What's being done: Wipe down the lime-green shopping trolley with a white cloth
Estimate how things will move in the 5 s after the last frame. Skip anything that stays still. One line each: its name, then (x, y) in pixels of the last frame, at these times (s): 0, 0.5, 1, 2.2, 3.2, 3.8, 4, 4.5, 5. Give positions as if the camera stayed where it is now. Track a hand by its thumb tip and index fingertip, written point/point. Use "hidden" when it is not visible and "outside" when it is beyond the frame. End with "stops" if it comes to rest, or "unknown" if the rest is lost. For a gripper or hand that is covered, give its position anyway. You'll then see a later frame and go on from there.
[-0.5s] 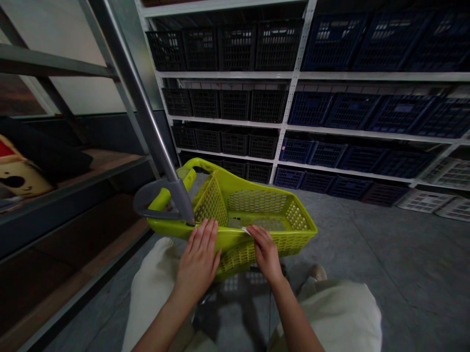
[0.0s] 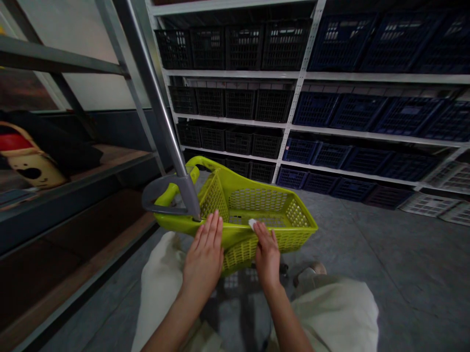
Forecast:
small white cloth: (253, 223) (258, 224) (226, 221) (234, 222) (241, 223) (235, 223) (256, 225) (246, 224) (231, 222)
right hand: (261, 245)/(251, 223) (267, 246)/(256, 224) (240, 246)/(227, 221) (246, 243)/(234, 222) (255, 246)/(242, 224) (249, 247)/(236, 223) (263, 247)/(253, 223) (258, 249)/(247, 224) (244, 248)/(232, 223)

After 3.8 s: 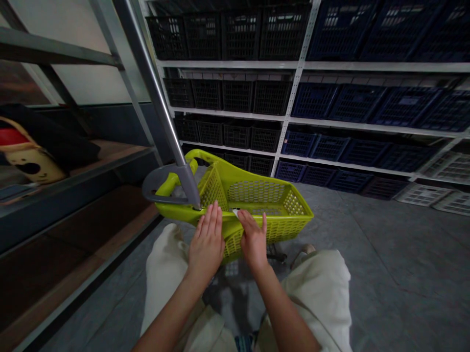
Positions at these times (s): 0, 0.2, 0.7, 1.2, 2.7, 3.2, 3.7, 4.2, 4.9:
small white cloth: (236, 212) (255, 214) (246, 213) (232, 211) (256, 214) (236, 212) (221, 209) (231, 211) (223, 209)
right hand: (249, 234)/(236, 212) (262, 234)/(252, 212) (258, 235)/(247, 213) (244, 235)/(232, 212) (266, 233)/(255, 213) (249, 235)/(236, 212) (232, 232)/(220, 210) (242, 234)/(231, 211) (233, 233)/(222, 210)

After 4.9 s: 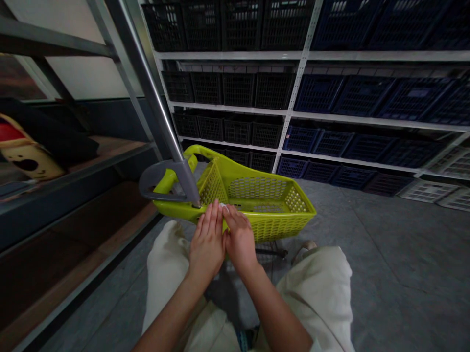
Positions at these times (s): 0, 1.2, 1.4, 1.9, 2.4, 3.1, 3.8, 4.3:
small white cloth: (223, 206) (257, 210) (226, 208) (256, 209) (246, 210) (244, 210) (240, 209) (223, 207)
right hand: (235, 231)/(223, 207) (266, 233)/(255, 209) (239, 232)/(227, 208) (261, 229)/(253, 208) (259, 232)/(247, 211) (257, 232)/(245, 210) (255, 233)/(241, 210) (235, 231)/(224, 208)

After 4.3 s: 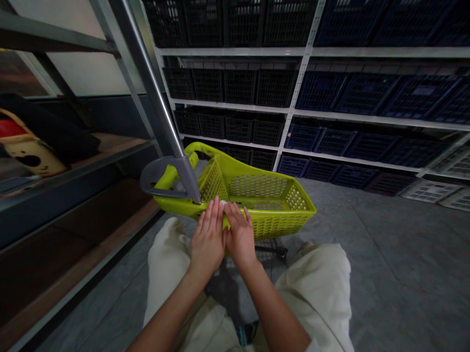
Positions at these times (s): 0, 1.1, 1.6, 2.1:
small white cloth: (223, 204) (238, 206) (256, 208) (242, 208)
right hand: (236, 229)/(225, 205) (249, 230)/(238, 204) (264, 229)/(254, 207) (256, 231)/(243, 207)

